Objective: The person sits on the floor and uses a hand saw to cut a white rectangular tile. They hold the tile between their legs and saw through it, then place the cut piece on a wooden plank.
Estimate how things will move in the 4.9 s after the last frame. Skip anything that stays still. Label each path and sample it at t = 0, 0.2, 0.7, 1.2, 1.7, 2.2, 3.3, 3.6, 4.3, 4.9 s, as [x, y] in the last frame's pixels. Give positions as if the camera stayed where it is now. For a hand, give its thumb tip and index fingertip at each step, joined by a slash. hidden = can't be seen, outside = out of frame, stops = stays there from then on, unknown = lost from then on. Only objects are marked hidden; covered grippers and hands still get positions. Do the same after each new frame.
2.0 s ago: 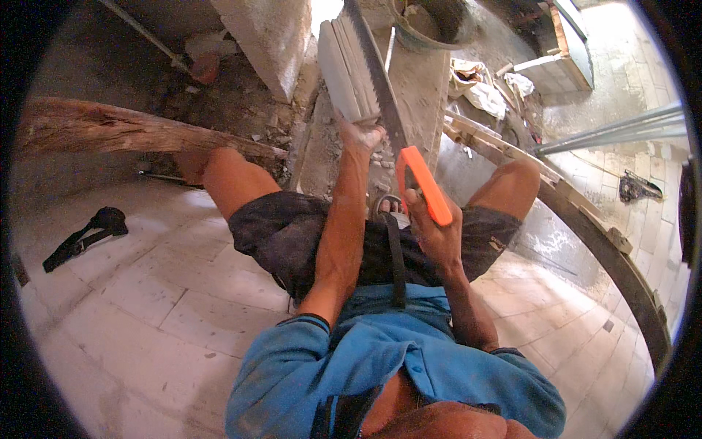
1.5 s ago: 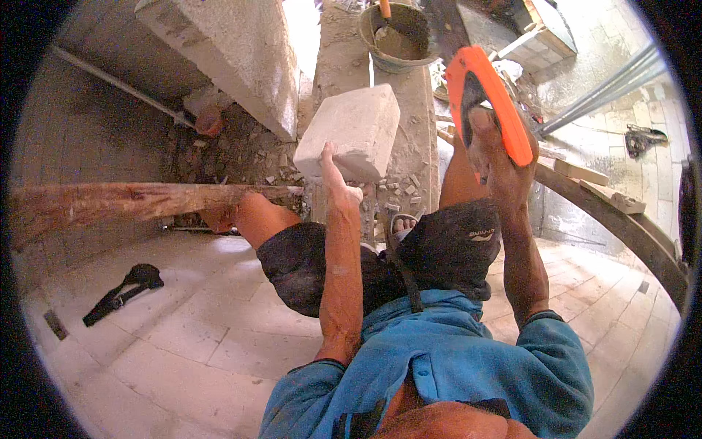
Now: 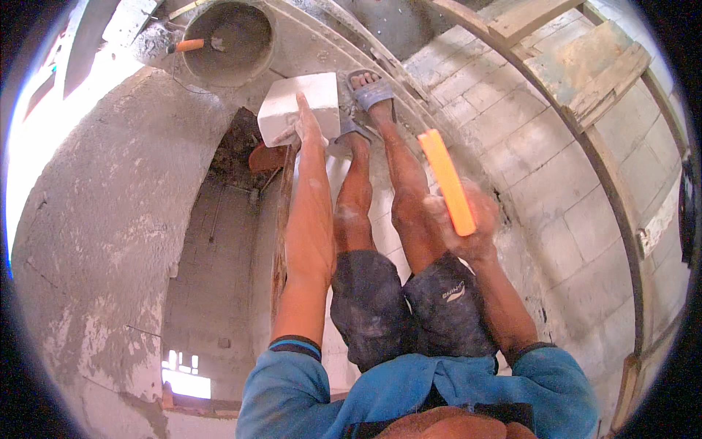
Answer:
hand saw with orange handle: [428, 137] [449, 167] [447, 139] [438, 126] [416, 123] [412, 79] [410, 124] [408, 86] [437, 129] [408, 86]
white rectangular block: [298, 108] [299, 109] [359, 90] [344, 89] [355, 91] [357, 86] [344, 89] [359, 89] stops
left hand: [301, 95]/[301, 110] [303, 96]/[314, 107] [340, 94]/[361, 101] [337, 115]/[321, 119] [364, 131]/[343, 91] [364, 133]/[342, 93] [362, 132]/[344, 93] [372, 139]/[353, 98] [365, 135]/[348, 96] [369, 131]/[350, 92]
right hand: [424, 205]/[436, 189] [448, 227]/[460, 214] [467, 184]/[458, 187] [461, 156]/[456, 175] [437, 158]/[426, 183] [425, 94]/[426, 111] [439, 146]/[431, 139] [427, 103]/[420, 113] [466, 149]/[450, 140] [431, 107]/[421, 107]

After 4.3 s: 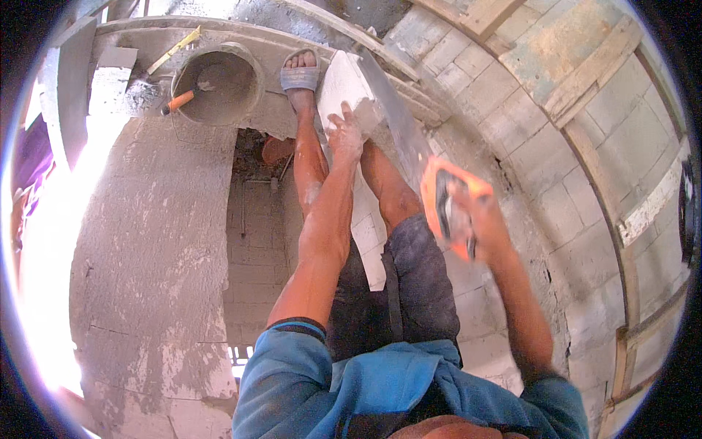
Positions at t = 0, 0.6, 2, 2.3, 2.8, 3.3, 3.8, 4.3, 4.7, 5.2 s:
hand saw with orange handle: [417, 154] [387, 111] [392, 133] [395, 134] [414, 156] [377, 108] [374, 99] [419, 140] [419, 151] [419, 156]
right hand: [442, 172]/[430, 158] [410, 132]/[403, 125] [410, 149]/[406, 142] [423, 150]/[417, 157] [438, 187]/[442, 198] [383, 119]/[384, 113] [393, 112]/[401, 123] [447, 167]/[445, 187] [440, 180]/[439, 194] [439, 194]/[433, 202]

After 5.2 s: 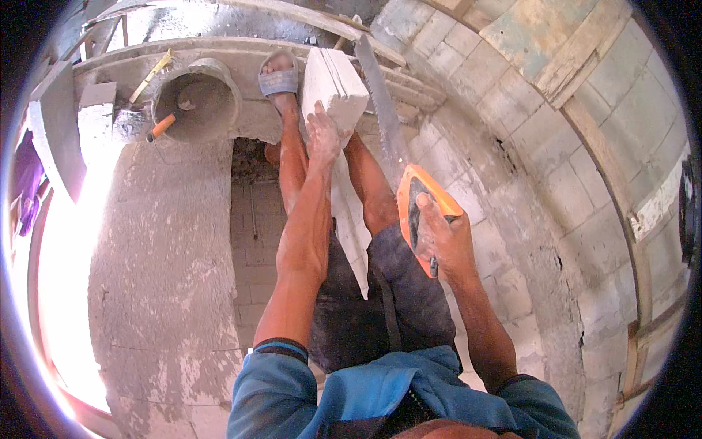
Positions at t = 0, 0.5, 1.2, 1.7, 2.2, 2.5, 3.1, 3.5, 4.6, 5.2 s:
hand saw with orange handle: [398, 154] [398, 158] [389, 121] [384, 159] [369, 135] [388, 168] [366, 120] [376, 145] [373, 130] [376, 145]
left hand: [347, 131]/[316, 101] [347, 130]/[317, 100] [351, 127]/[319, 108] [339, 137]/[319, 126] [337, 141]/[312, 125] [329, 133]/[315, 121] [329, 131]/[317, 124] [340, 138]/[315, 122] [350, 137]/[320, 119] [311, 92]/[312, 97]
right hand: [423, 194]/[419, 201] [417, 202]/[415, 205] [400, 138]/[394, 146] [396, 210]/[400, 219] [376, 181]/[379, 181] [403, 216]/[402, 213] [377, 165]/[381, 170] [390, 195]/[391, 194] [388, 174]/[393, 184] [397, 211]/[399, 217]

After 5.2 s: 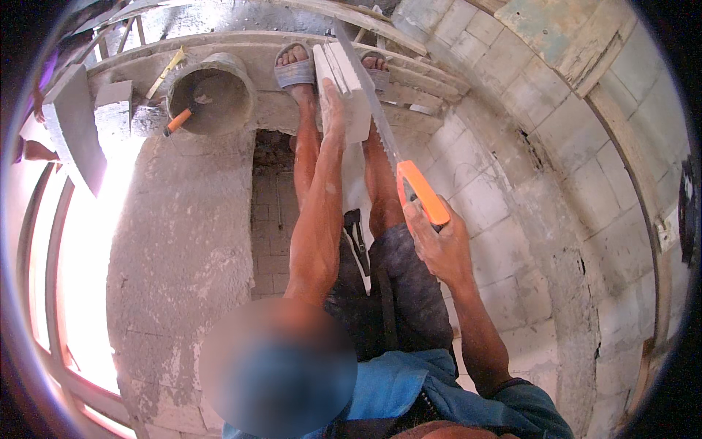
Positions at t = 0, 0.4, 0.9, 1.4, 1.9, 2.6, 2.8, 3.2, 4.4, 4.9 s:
hand saw with orange handle: [387, 137] [389, 167] [374, 122] [375, 144] [369, 128] [383, 169] [367, 126] [366, 119] [386, 188] [386, 170]
left hand: [324, 83]/[328, 89] [331, 89]/[332, 91] [342, 88]/[336, 85] [337, 106]/[327, 98] [341, 112]/[324, 103] [336, 109]/[324, 102] [339, 107]/[333, 99] [335, 108]/[329, 99] [337, 109]/[335, 104] [343, 113]/[335, 106]
right hand: [409, 208]/[412, 214] [399, 242]/[409, 238] [379, 182]/[393, 179] [380, 199]/[389, 197] [379, 184]/[387, 187] [393, 232]/[400, 233] [372, 190]/[382, 193] [377, 172]/[382, 173] [388, 240]/[392, 224] [386, 233]/[392, 218]

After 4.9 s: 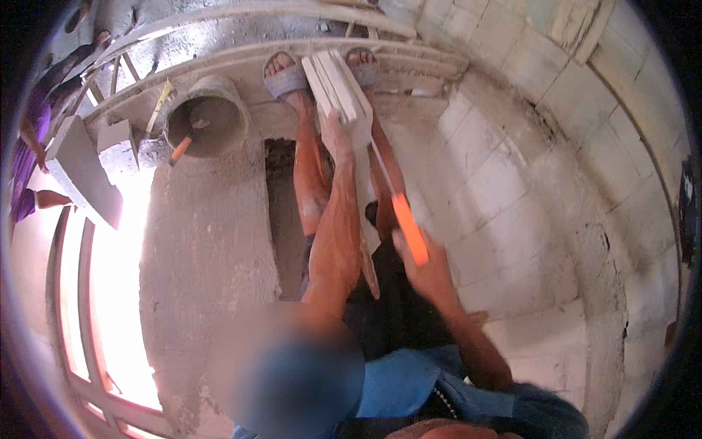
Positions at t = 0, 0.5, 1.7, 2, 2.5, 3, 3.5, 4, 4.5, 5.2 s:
hand saw with orange handle: [384, 170] [367, 131] [361, 159] [359, 168] [355, 154] [365, 174] [351, 148] [352, 150] [357, 153] [345, 138]
left hand: [335, 116]/[327, 109] [321, 121]/[318, 112] [328, 112]/[322, 104] [332, 114]/[328, 106] [327, 111]/[324, 102] [325, 112]/[324, 103] [327, 124]/[329, 115] [324, 147]/[328, 139] [333, 191]/[337, 181] [322, 122]/[330, 111]
right hand: [393, 235]/[398, 218] [371, 194]/[379, 184] [386, 228]/[392, 225] [381, 234]/[391, 236] [376, 217]/[380, 209] [384, 238]/[388, 224] [373, 211]/[383, 223] [371, 216]/[380, 215] [381, 223]/[386, 223] [361, 195]/[368, 196]

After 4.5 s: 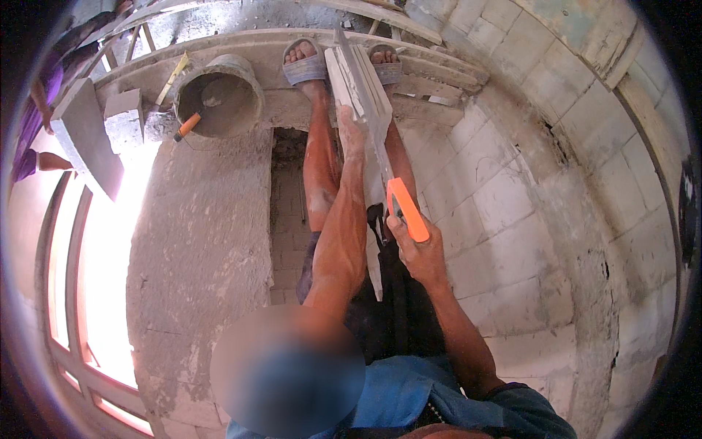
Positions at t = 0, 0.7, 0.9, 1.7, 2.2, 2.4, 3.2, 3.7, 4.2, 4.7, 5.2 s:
hand saw with orange handle: [378, 147] [368, 129] [376, 140] [375, 141] [383, 144] [379, 153] [366, 132] [414, 114] [406, 140] [398, 141] [390, 134]
left hand: [344, 182]/[348, 174] [344, 110]/[353, 101] [344, 103]/[353, 94] [337, 106]/[345, 99] [338, 100]/[343, 94] [338, 101]/[344, 95] [342, 105]/[347, 94] [342, 107]/[350, 97] [339, 102]/[342, 96] [358, 99]/[342, 95] [353, 100]/[335, 91]
right hand: [393, 222]/[396, 223] [376, 190]/[382, 193] [384, 194]/[392, 202] [391, 204]/[398, 218] [401, 217]/[406, 228] [397, 226]/[402, 235] [373, 193]/[386, 192] [440, 166]/[449, 175] [425, 207]/[430, 224] [416, 217]/[418, 225] [401, 193]/[408, 201]

